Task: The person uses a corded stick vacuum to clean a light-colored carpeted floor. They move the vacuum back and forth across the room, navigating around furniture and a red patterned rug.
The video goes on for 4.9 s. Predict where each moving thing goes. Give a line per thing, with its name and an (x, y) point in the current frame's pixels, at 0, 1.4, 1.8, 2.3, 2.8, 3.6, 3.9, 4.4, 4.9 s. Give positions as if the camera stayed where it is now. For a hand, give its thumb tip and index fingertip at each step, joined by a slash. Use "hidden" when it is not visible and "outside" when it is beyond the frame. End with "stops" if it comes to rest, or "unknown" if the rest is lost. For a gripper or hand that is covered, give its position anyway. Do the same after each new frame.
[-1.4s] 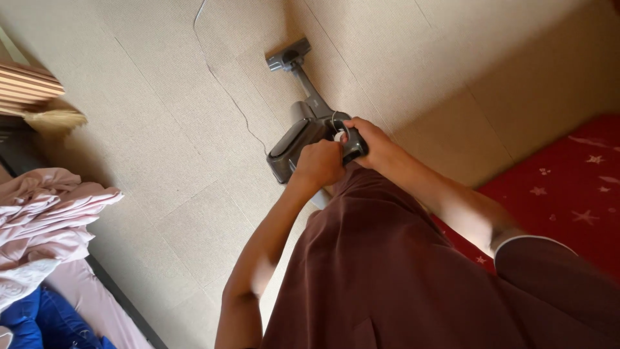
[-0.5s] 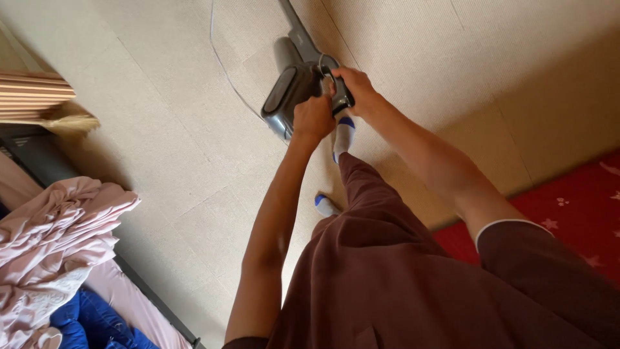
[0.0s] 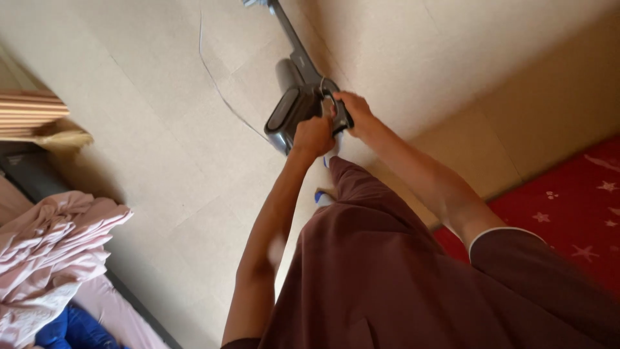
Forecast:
gray corded stick vacuum: (304, 95) (363, 82) (304, 2) outside outside outside outside (314, 69) (331, 101)
left hand: (330, 138)/(326, 131) (395, 119)/(391, 120) (341, 53)/(336, 51) (300, 7)/(293, 7) (392, 36)/(386, 36) (297, 8)/(295, 5) (295, 28)/(291, 27) (353, 102)/(342, 104) (381, 122)/(366, 125)
right hand: (336, 93)/(337, 98) (393, 66)/(393, 72) outside outside outside outside outside (330, 63)/(330, 63) (346, 79)/(347, 77)

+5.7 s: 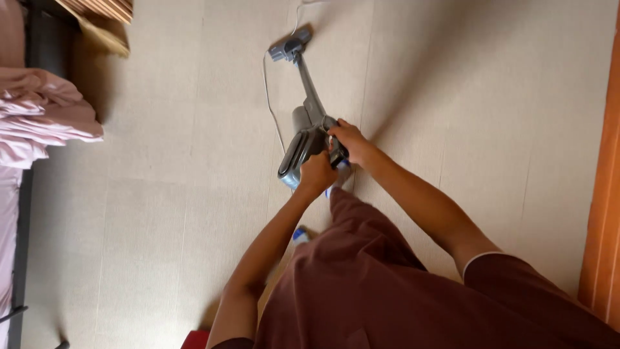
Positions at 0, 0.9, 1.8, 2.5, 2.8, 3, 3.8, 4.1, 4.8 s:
gray corded stick vacuum: (311, 134) (304, 130) (298, 2) (302, 39) (303, 36) (311, 21) outside (325, 17) outside
left hand: (336, 167)/(327, 163) (314, 171)/(314, 166) (311, 40)/(309, 39) (304, 84)/(303, 83) (299, 74)/(297, 77) (308, 58)/(307, 58) (343, 21)/(341, 22) (322, 60)/(321, 60) (352, 19)/(347, 19)
right hand: (327, 129)/(338, 119) (337, 136)/(338, 138) (320, 6)/(323, 13) (331, 52)/(330, 61) (328, 64)/(327, 60) (332, 40)/(329, 51) outside/(359, 7) (336, 69)/(351, 39) (376, 4)/(371, 14)

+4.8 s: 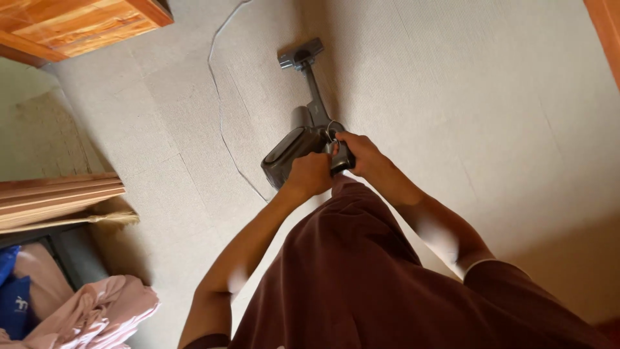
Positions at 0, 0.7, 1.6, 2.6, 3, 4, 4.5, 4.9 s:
gray corded stick vacuum: (309, 135) (283, 32) outside (262, 23) outside (277, 71) (249, 73) (199, 61)
left hand: (328, 177)/(323, 177) (305, 68)/(303, 66) (277, 20)/(276, 18) (299, 50)/(294, 53) (260, 22)/(256, 23) (317, 94)/(312, 97) (283, 98)/(280, 99) (232, 95)/(231, 92)
right hand: (337, 135)/(337, 141) (305, 29)/(308, 41) outside (287, 11)/(295, 25) outside (304, 48)/(307, 58) (269, 62)/(279, 71) (213, 45)/(226, 57)

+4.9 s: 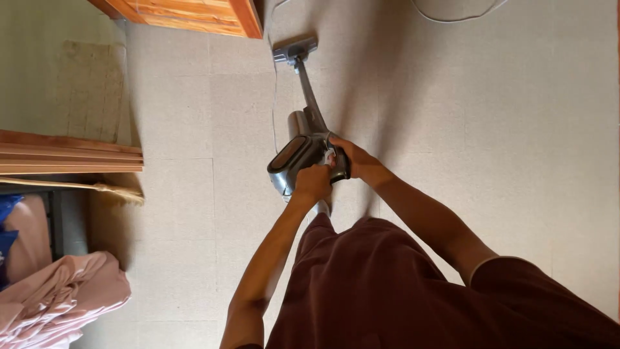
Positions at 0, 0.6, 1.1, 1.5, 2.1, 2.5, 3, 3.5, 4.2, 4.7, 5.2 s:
gray corded stick vacuum: (308, 143) (287, 147) (287, 184) (297, 194) (280, 242) (297, 259) (265, 200) (250, 150) (230, 264) (203, 195) (206, 162)
left hand: (325, 185)/(323, 180) (306, 185)/(302, 171) (319, 215)/(304, 204) (330, 221)/(317, 216) (315, 265)/(304, 256) (323, 293)/(312, 280) (292, 238)/(284, 229) (273, 187)/(272, 181) (245, 309)/(243, 295) (227, 230)/(224, 225) (231, 196)/(229, 191)
right hand: (329, 139)/(334, 150) (307, 137)/(311, 143) (298, 175)/(303, 172) (300, 189)/(305, 179) (291, 233)/(296, 227) (313, 250)/(319, 251) (284, 193)/(290, 194) (273, 150)/(279, 151) (247, 243)/(254, 248) (222, 185)/(227, 188) (221, 158)/(228, 161)

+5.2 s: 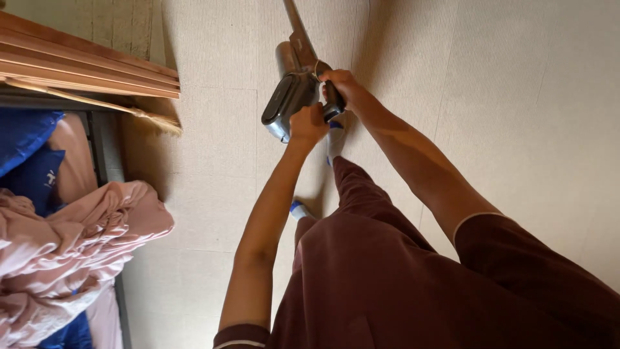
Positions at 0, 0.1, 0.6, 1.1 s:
gray corded stick vacuum: (299, 83) (302, 101) (302, 204) (311, 136)
left hand: (324, 125)/(319, 119) (325, 142)/(321, 135) (319, 252)/(315, 237) (317, 184)/(315, 179)
right hand: (320, 78)/(325, 83) (326, 96)/(330, 102) (333, 207)/(332, 213) (338, 143)/(337, 152)

